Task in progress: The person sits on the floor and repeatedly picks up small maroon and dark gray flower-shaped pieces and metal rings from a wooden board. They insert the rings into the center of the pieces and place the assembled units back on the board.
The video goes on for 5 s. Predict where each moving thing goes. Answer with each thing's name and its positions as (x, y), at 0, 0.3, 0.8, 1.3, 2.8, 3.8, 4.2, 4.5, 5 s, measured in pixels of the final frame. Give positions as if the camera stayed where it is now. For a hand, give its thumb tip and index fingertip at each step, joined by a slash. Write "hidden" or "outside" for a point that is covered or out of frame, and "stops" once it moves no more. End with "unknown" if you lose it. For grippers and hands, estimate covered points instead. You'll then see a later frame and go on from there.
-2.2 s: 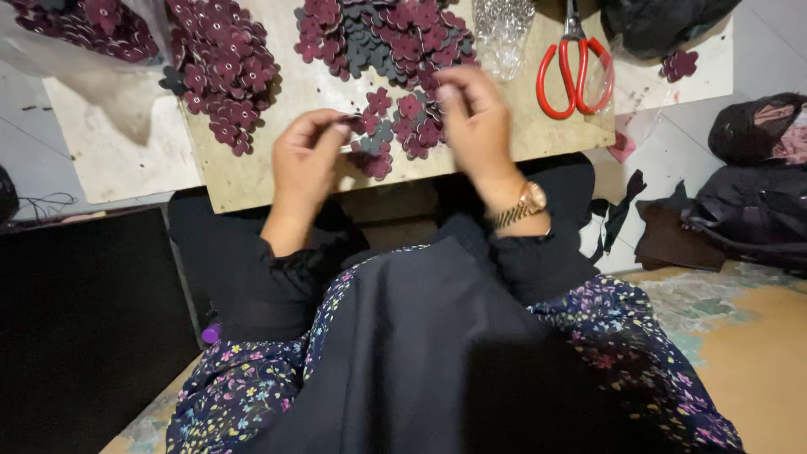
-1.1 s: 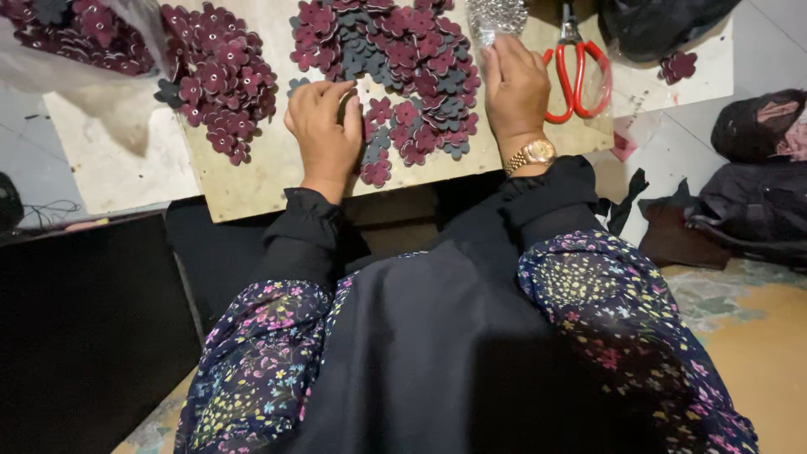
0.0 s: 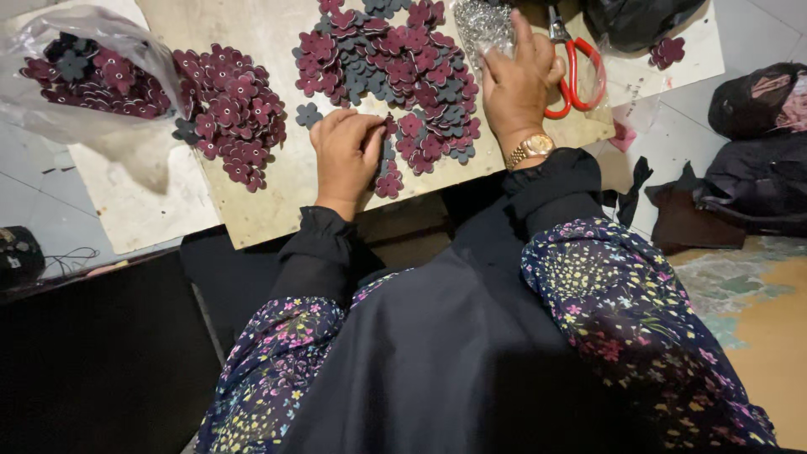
maroon flower-shaped piece: (387, 125) (381, 119) (374, 123) (372, 127) (372, 170) (372, 169) (369, 172) (374, 172) (289, 144)
small metal ring: hidden hidden hidden (492, 79) (374, 166) (373, 168) (369, 170) (374, 170) hidden
left hand: (381, 132)/(378, 123) (372, 127)/(369, 118) (366, 127)/(365, 119) (365, 130)/(368, 118) (365, 162)/(377, 163) (367, 177)/(374, 172) (368, 177)/(374, 175) (372, 181)/(377, 173) (286, 152)/(284, 142)
right hand: (482, 62)/(478, 45) (480, 66)/(483, 60) (488, 62)/(494, 53) (495, 80)/(499, 69) (381, 172)/(382, 161) (380, 174)/(376, 166) (381, 177)/(376, 172) (383, 172)/(379, 166) (499, 64)/(490, 49)

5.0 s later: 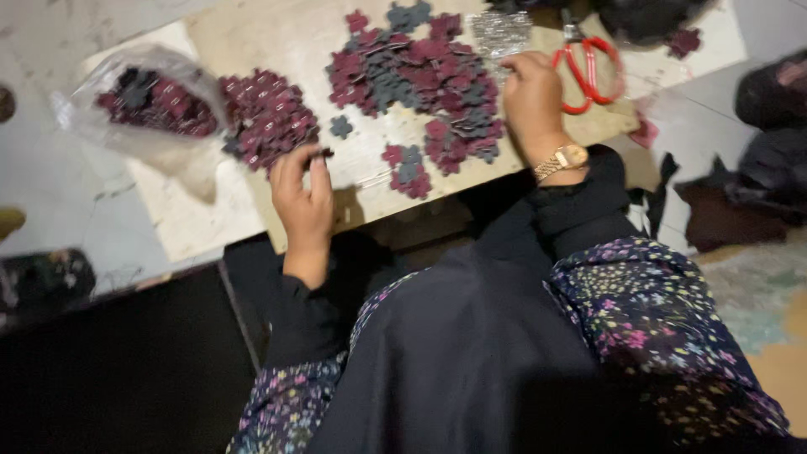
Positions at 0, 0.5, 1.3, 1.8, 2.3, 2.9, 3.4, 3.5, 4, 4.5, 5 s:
maroon flower-shaped piece: (323, 153) (259, 113) hidden hidden hidden hidden hidden hidden hidden hidden hidden
maroon flower-shaped piece: hidden hidden hidden (367, 97) (393, 126) (415, 151) (417, 156) (417, 156) (415, 155) (389, 164) (249, 120)
small metal ring: hidden hidden hidden (505, 67) (492, 101) (419, 156) (423, 154) (424, 153) (418, 156) hidden hidden
left hand: (319, 161)/(318, 152) (280, 125)/(260, 108) (391, 91)/(373, 69) (376, 112)/(360, 88) (394, 131)/(391, 118) (406, 159)/(410, 156) (404, 160)/(411, 155) (405, 159)/(413, 155) (407, 166)/(414, 160) (389, 169)/(389, 161) (261, 128)/(245, 111)
right hand: (517, 67)/(508, 54) (505, 66)/(511, 59) (506, 70)/(508, 59) (507, 71)/(512, 63) (492, 107)/(498, 99) (426, 161)/(428, 153) (434, 154)/(427, 154) (434, 155)/(427, 158) (427, 164)/(428, 159) (445, 142)/(441, 129) (498, 74)/(501, 61)

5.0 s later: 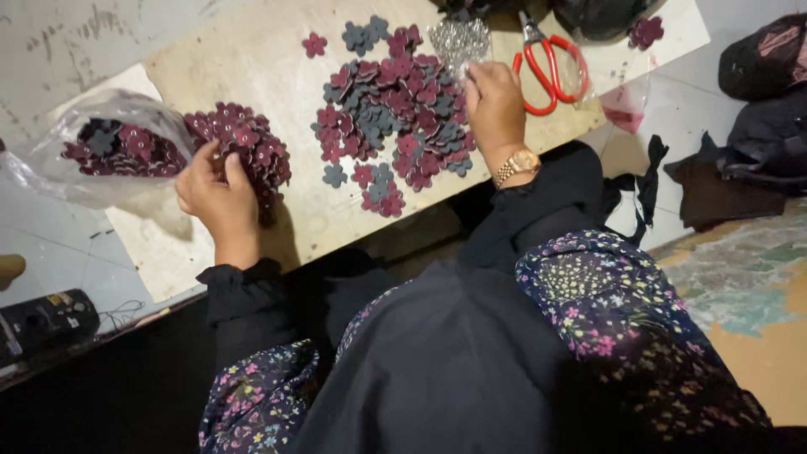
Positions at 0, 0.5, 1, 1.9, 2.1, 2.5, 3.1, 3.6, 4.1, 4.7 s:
maroon flower-shaped piece: hidden hidden hidden hidden hidden hidden hidden (357, 136) (354, 136) (392, 133)
small metal ring: hidden (469, 73) (479, 84) (480, 90) (479, 88) (477, 90) (477, 86) (471, 77) (446, 100) (394, 131)
left hand: (236, 158)/(218, 143) (349, 140)/(341, 122) (359, 139)/(342, 117) (359, 130)/(355, 125) (355, 129)/(337, 115) (354, 134)/(350, 128) (356, 129)/(345, 132) (362, 136)/(354, 132) (361, 133)/(356, 130) (385, 145)/(396, 139)
right hand: (468, 80)/(468, 67) (470, 75)/(472, 70) (470, 78)/(475, 73) (470, 77)/(472, 67) (468, 78)/(471, 69) (468, 79)/(471, 71) (469, 80)/(471, 70) (467, 79)/(470, 69) (450, 106)/(448, 98) (399, 147)/(399, 129)

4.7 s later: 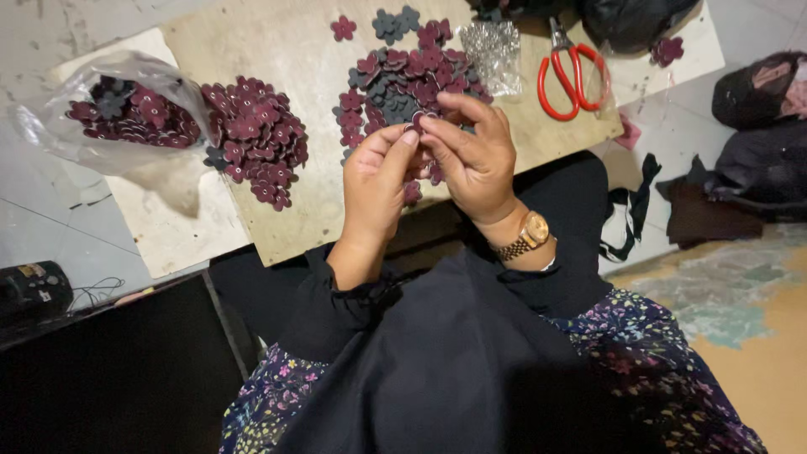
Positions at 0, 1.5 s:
maroon flower-shaped piece: (417, 124) (402, 152)
small metal ring: (421, 121) (403, 152)
left hand: (408, 135)/(418, 130) (394, 164)/(403, 156)
right hand: (424, 139)/(428, 120) (410, 159)/(416, 143)

